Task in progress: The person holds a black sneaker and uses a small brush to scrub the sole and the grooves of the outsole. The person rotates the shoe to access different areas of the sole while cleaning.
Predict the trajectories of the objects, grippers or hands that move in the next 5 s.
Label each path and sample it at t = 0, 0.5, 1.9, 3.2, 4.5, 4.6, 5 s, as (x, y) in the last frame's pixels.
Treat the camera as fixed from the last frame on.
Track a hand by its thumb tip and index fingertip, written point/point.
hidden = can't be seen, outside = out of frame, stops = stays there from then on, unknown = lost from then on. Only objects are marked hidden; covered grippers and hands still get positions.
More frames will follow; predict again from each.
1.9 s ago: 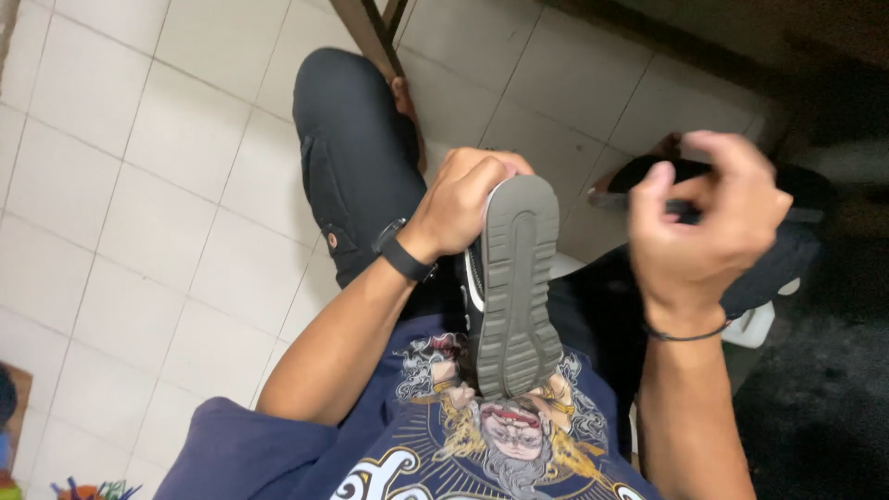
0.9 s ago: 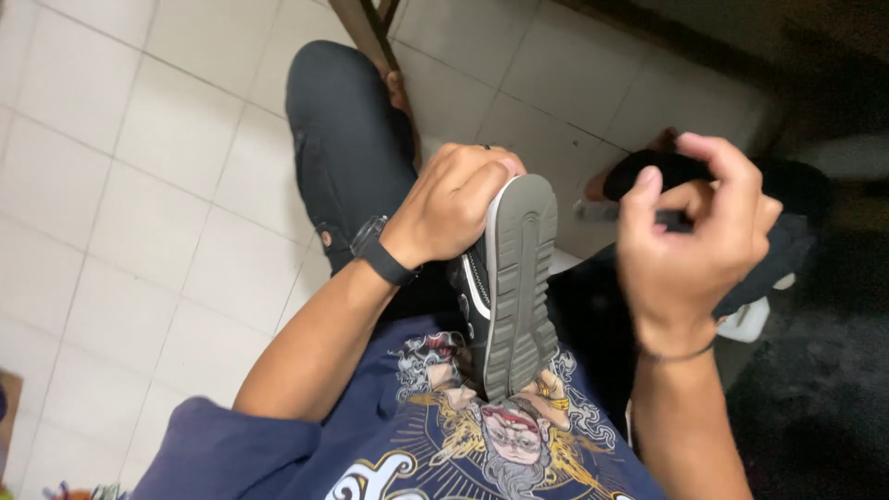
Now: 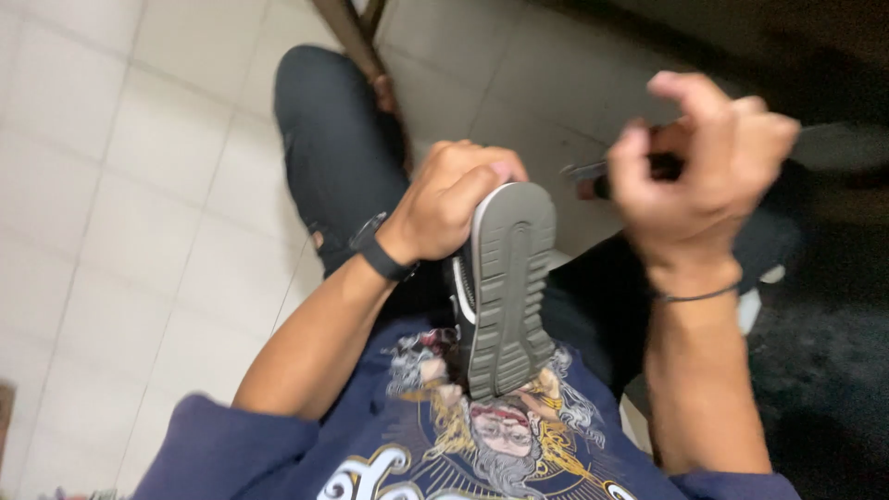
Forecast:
black sneaker with grey sole: (506, 289) (503, 290) (480, 281) (496, 292) (516, 291) (519, 285) (519, 293)
small black brush: (658, 167) (580, 233) (581, 289) (640, 201) (694, 169) (604, 235) (623, 218)
left hand: (497, 166)/(507, 206) (502, 165)/(515, 205) (468, 154)/(497, 182) (480, 168)/(510, 199) (520, 164)/(534, 207) (528, 162)/(537, 206) (531, 171)/(541, 209)
right hand: (633, 141)/(635, 110) (580, 185)/(575, 164) (576, 243)/(569, 227) (623, 170)/(632, 155) (660, 139)/(667, 100) (619, 173)/(604, 156) (603, 198)/(585, 174)

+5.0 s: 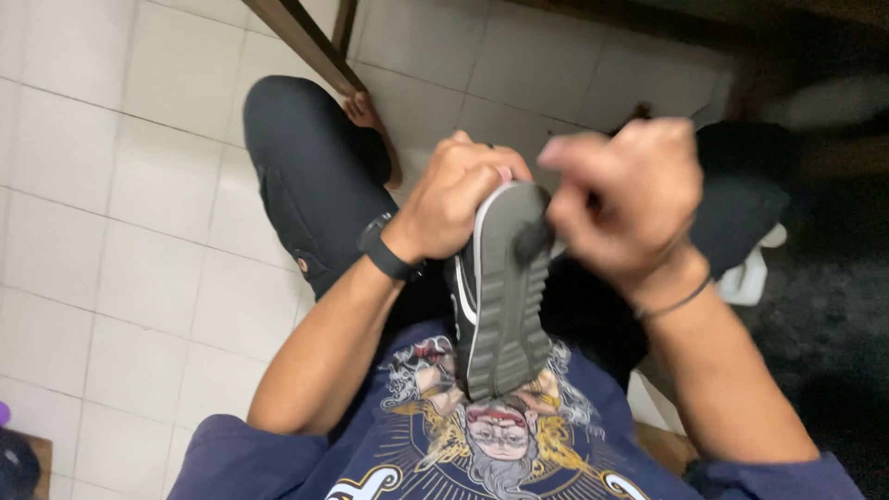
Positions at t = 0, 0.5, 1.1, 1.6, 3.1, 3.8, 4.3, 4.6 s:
black sneaker with grey sole: (501, 289) (494, 281) (484, 277) (490, 275) (485, 268) (494, 292) (489, 279) (492, 278)
small black brush: (592, 204) (599, 208) (624, 222) (564, 243) (588, 271) (573, 286) (613, 246) (610, 250)
left hand: (500, 166)/(516, 203) (491, 161)/(502, 201) (460, 160)/(476, 195) (466, 158)/(481, 196) (462, 161)/(485, 190) (476, 171)/(492, 199) (459, 164)/(482, 200) (464, 164)/(485, 200)
right hand: (569, 187)/(551, 164) (573, 167)/(576, 143) (596, 186)/(609, 162) (556, 215)/(541, 198) (574, 237)/(579, 210) (554, 244)/(561, 219) (589, 221)/(613, 221) (589, 222)/(618, 215)

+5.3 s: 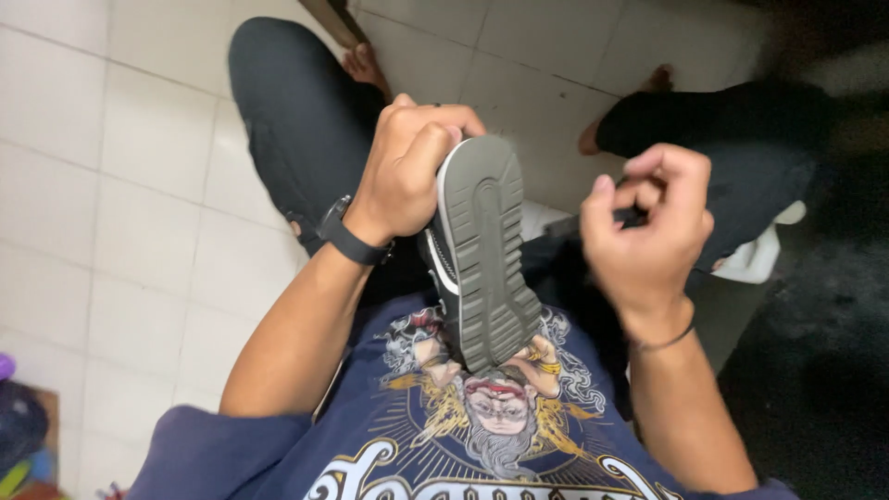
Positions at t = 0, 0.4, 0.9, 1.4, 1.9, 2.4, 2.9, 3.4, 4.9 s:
small black brush: (626, 217) (585, 247) (570, 216) (564, 240) (571, 235) (604, 239) (557, 261) (646, 185) (545, 291)
left hand: (448, 132)/(469, 168) (445, 127)/(471, 158) (438, 122)/(455, 156) (440, 125)/(458, 158) (442, 126)/(460, 161) (441, 127)/(457, 164) (443, 125)/(462, 162) (473, 111)/(479, 148) (471, 115)/(486, 157)
right hand: (600, 189)/(625, 183) (571, 194)/(578, 190) (560, 181)/(562, 168) (549, 189)/(557, 179) (556, 198)/(566, 178) (574, 197)/(595, 177) (546, 229)/(543, 218) (620, 140)/(636, 118) (510, 282)/(523, 285)

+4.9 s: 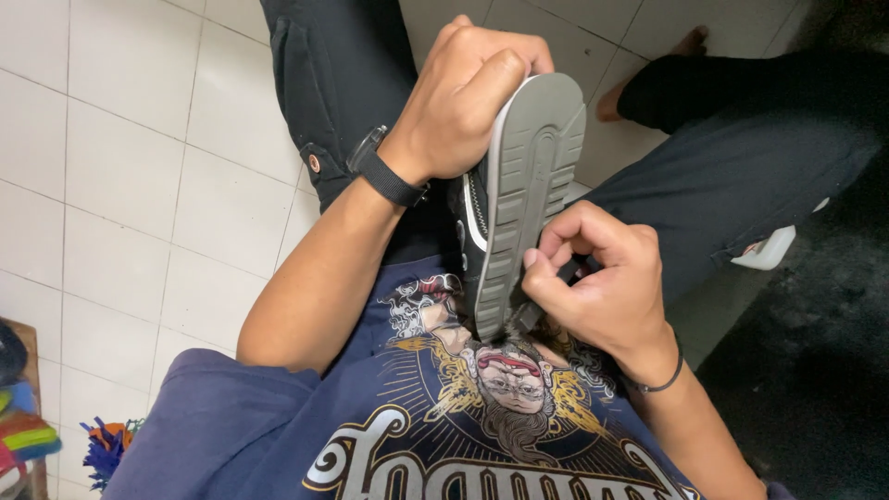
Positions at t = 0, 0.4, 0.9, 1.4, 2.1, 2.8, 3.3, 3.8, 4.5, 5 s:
black sneaker with grey sole: (518, 206) (518, 206) (522, 206) (523, 207) (522, 205) (523, 205) (523, 205) (522, 204) (520, 211) (525, 224)
small black brush: (572, 269) (573, 273) (575, 273) (574, 273) (574, 270) (574, 268) (576, 269) (585, 258) (593, 171) (600, 149)
left hand: (517, 57)/(524, 112) (518, 54)/(526, 112) (520, 57)/(527, 114) (524, 53)/(530, 112) (524, 55)/(530, 112) (525, 56)/(531, 112) (524, 60)/(531, 113) (525, 54)/(532, 110) (557, 72)/(534, 108) (557, 95)/(538, 115)
right hand: (533, 256)/(549, 260) (524, 254)/(548, 262) (528, 256)/(550, 265) (527, 254)/(548, 266) (529, 252)/(551, 265) (534, 254)/(552, 264) (528, 257)/(550, 266) (551, 239)/(564, 248) (576, 150)/(560, 145) (566, 145)/(543, 134)

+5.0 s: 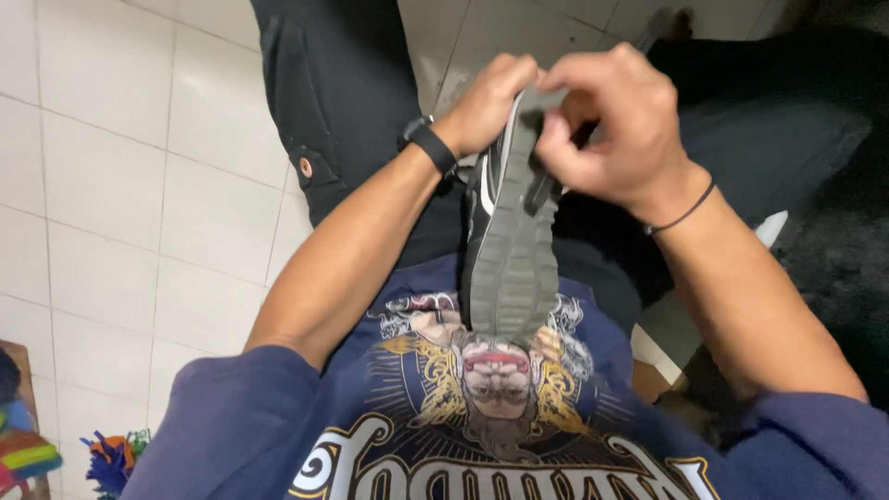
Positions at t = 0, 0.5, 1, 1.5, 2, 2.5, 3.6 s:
small black brush: (582, 136) (572, 157) (554, 187) (606, 109) (567, 145) (546, 178) (642, 82)
left hand: (541, 80)/(522, 101) (543, 79)/(514, 102) (533, 85)/(534, 99) (539, 79)/(523, 88) (533, 79)/(509, 99) (532, 61)/(541, 100) (527, 70)/(537, 99)
right hand: (548, 133)/(524, 124) (537, 161)/(516, 149) (526, 179)/(505, 182) (567, 111)/(555, 91) (545, 143)/(518, 133) (524, 166)/(501, 159) (593, 77)/(594, 48)

